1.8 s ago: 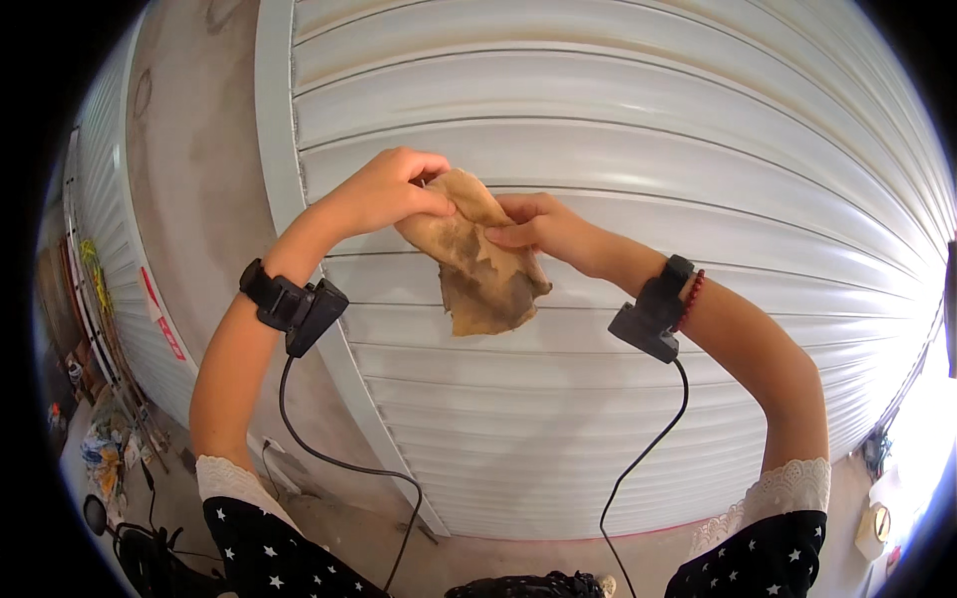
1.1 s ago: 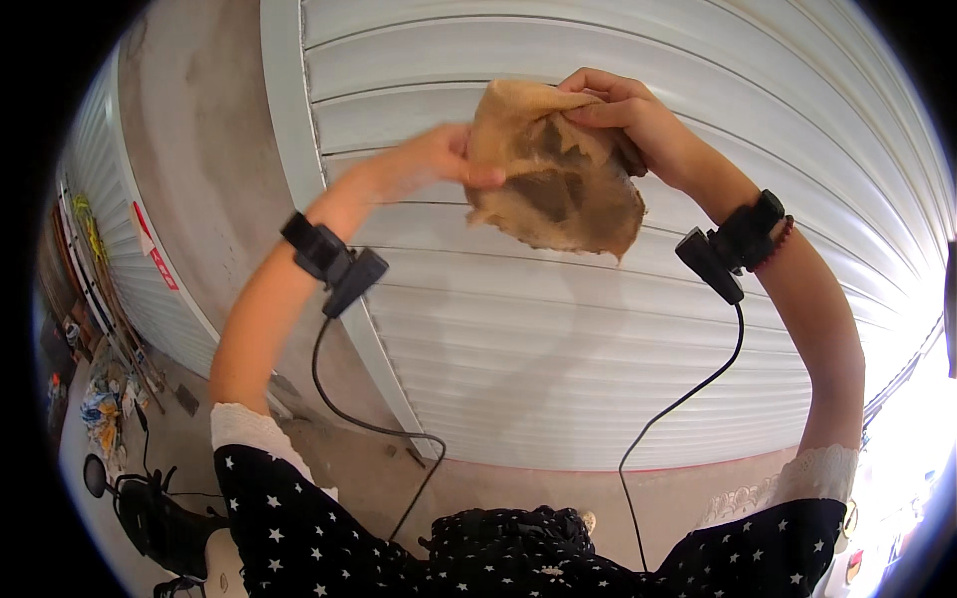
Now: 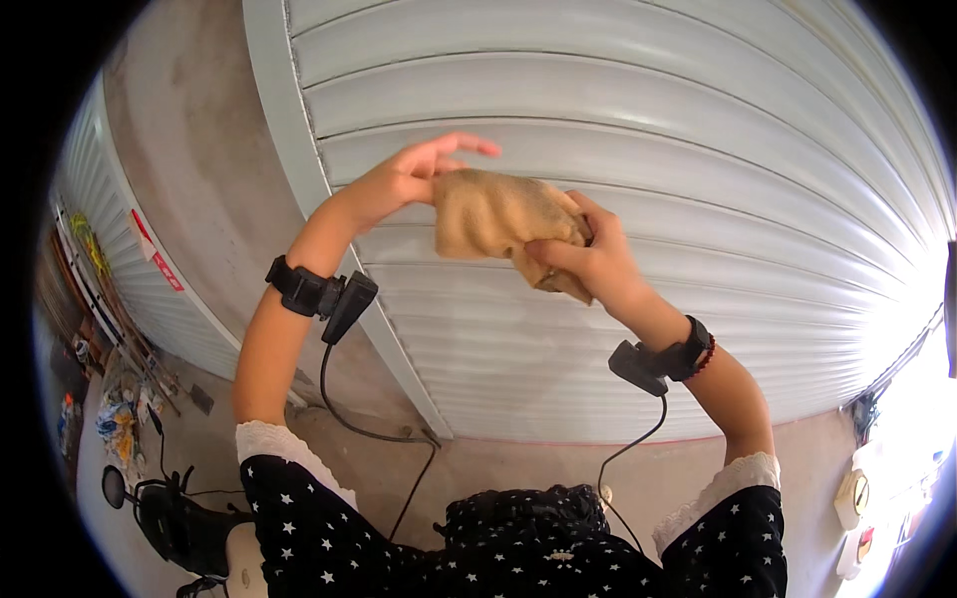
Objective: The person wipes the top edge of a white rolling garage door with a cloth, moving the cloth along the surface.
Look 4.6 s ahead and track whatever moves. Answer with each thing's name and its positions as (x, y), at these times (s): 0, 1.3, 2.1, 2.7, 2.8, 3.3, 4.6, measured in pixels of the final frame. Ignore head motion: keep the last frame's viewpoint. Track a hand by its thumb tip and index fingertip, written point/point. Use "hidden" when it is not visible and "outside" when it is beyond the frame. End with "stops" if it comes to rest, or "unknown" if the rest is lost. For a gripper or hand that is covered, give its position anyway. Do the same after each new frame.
stained tan cleaning cloth: (508, 221) outside outside (760, 26) (783, 42) (845, 86) (727, 380)
left hand: (458, 208)/(498, 153) outside outside (737, 23)/(739, 28) (764, 38)/(764, 43) (840, 99)/(839, 97) (691, 380)/(699, 366)
right hand: (533, 247)/(534, 215) outside outside (757, 19)/(752, 5) (784, 39)/(780, 31) (846, 97)/(845, 90) (742, 394)/(725, 366)

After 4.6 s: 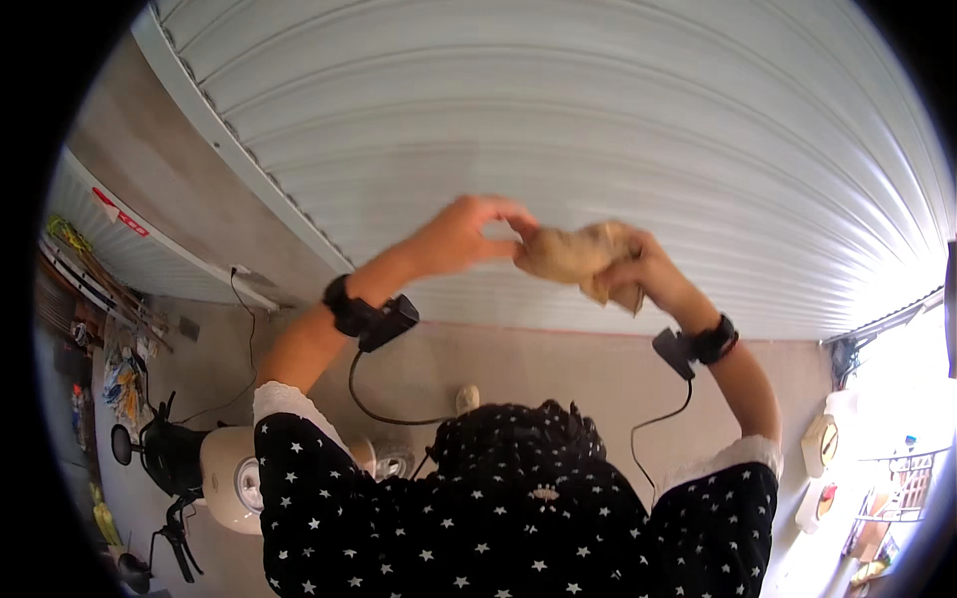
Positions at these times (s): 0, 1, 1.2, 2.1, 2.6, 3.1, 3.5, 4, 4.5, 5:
stained tan cleaning cloth: (577, 257) (486, 222) (452, 199) (435, 83) (361, 16) hidden hidden hidden hidden hidden
left hand: (518, 251)/(534, 236) (444, 205)/(468, 193) (400, 179)/(425, 159) (381, 99)/(392, 48) (323, 50)/outside unknown
right hand: (604, 277)/(583, 242) (510, 242)/(511, 219) (497, 262)/(494, 207) (499, 41)/(447, 73) (408, 9)/outside unknown

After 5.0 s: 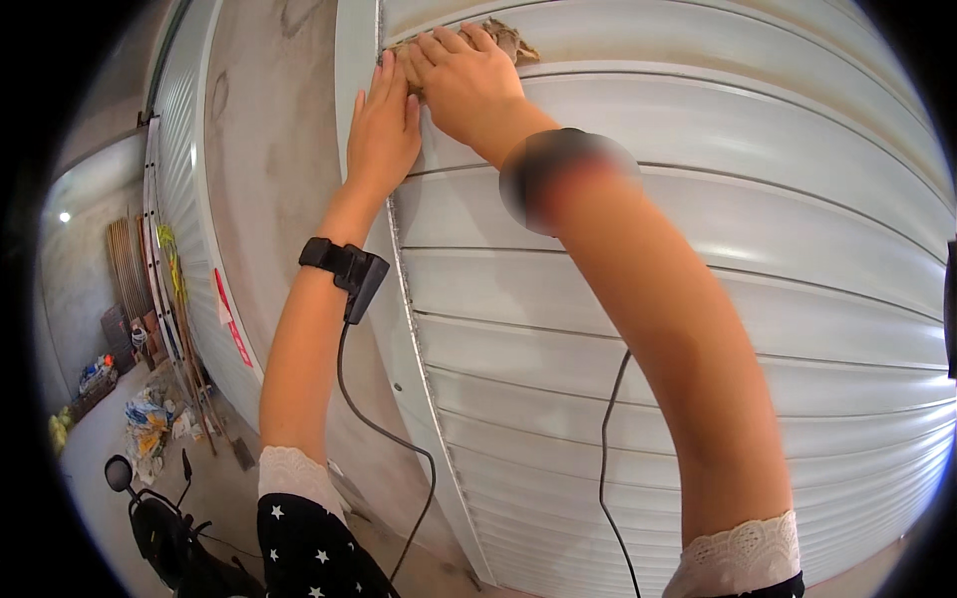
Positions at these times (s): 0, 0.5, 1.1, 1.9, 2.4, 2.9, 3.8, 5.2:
stained tan cleaning cloth: (501, 42) (519, 48) (502, 53) (651, 46) (763, 67) (856, 107) hidden hidden
left hand: (411, 97)/(404, 59) (437, 109)/(420, 70) (504, 88)/(481, 46) (644, 84)/(634, 35) (751, 98)/(750, 55) (843, 130)/(849, 95) unknown
right hand: (433, 88)/(418, 49) (443, 96)/(427, 57) (517, 78)/(498, 29) (675, 82)/(659, 30) (778, 94)/(770, 46) (857, 128)/(855, 88) unknown

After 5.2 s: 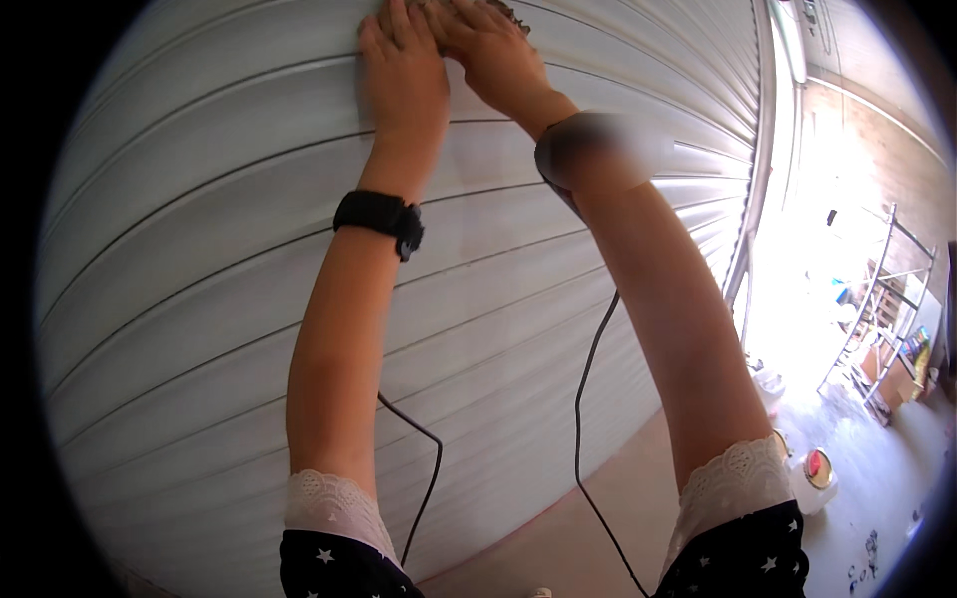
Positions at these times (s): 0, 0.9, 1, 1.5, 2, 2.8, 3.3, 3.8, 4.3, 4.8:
stained tan cleaning cloth: (434, 18) (629, 71) (637, 73) (665, 89) (706, 112) (737, 133) (742, 135) stops
left hand: (413, 53)/(414, 5) (622, 88)/(625, 56) (625, 91)/(633, 63) (653, 105)/(663, 83) (699, 118)/(705, 101) (729, 142)/(736, 129) (735, 145)/(742, 132) (737, 147)/(745, 135) (744, 149)/(749, 138) (746, 149)/(747, 140)
right hand: (452, 42)/(436, 7) (631, 87)/(628, 63) (636, 93)/(636, 68) (665, 107)/(666, 85) (706, 121)/(707, 105) (734, 139)/(737, 129) (739, 141)/(742, 132) (743, 144)/(745, 135) stops

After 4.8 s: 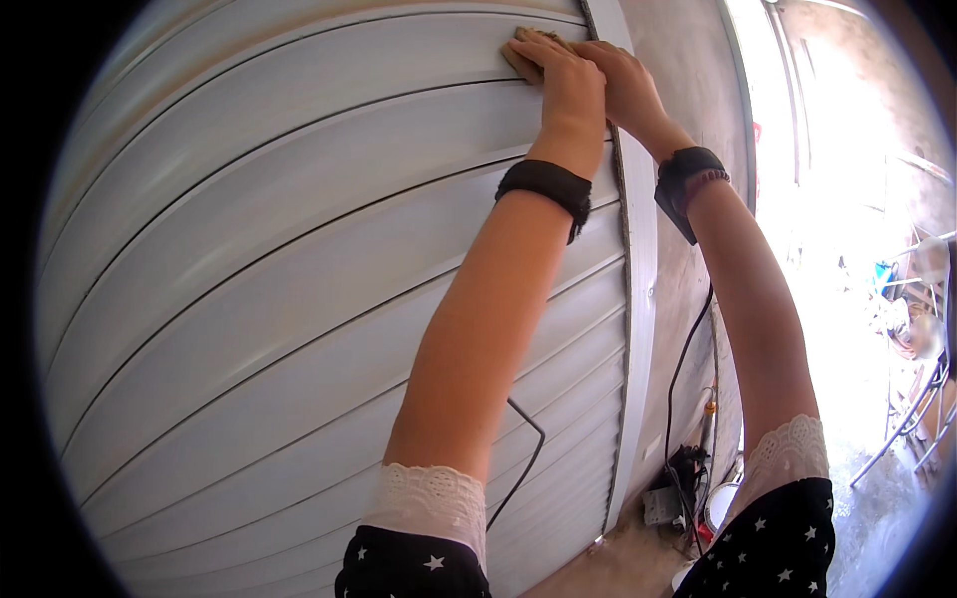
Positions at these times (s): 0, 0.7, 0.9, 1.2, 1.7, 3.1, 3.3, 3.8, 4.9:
stained tan cleaning cloth: (531, 60) (617, 188) (621, 221) (597, 218) (599, 203) (579, 52) (575, 69) (502, 58) (362, 80)
left hand: (560, 77)/(548, 42) (583, 160)/(560, 152) (595, 182)/(572, 184) (589, 176)/(566, 178) (579, 159)/(541, 154) (545, 51)/(527, 49) (537, 64)/(520, 64) (445, 53)/(427, 60) (292, 86)/(278, 95)
right hand: (577, 70)/(564, 50) (628, 159)/(605, 141) (629, 183)/(606, 175) (657, 210)/(621, 200) (629, 210)/(617, 216) (596, 57)/(597, 55) (584, 67)/(580, 62) (513, 55)/(513, 56) (365, 75)/(381, 80)

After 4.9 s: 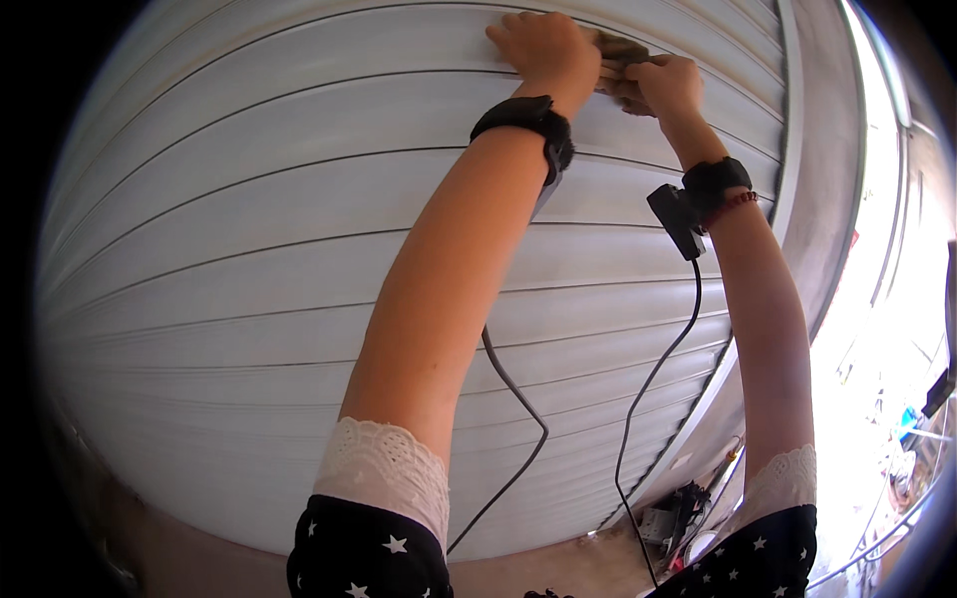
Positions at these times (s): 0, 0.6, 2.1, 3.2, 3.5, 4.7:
stained tan cleaning cloth: (619, 69) (624, 52) (636, 75) (680, 152) (676, 168) (699, 175)
left hand: (569, 44)/(551, 42) (578, 40)/(562, 34) (608, 63)/(593, 57) (652, 143)/(643, 131) (647, 161)/(639, 148) (670, 166)/(657, 159)
right hand: (622, 66)/(626, 74) (635, 51)/(640, 61) (652, 73)/(665, 80) (684, 165)/(700, 164) (683, 179)/(696, 183) (708, 178)/(706, 171)

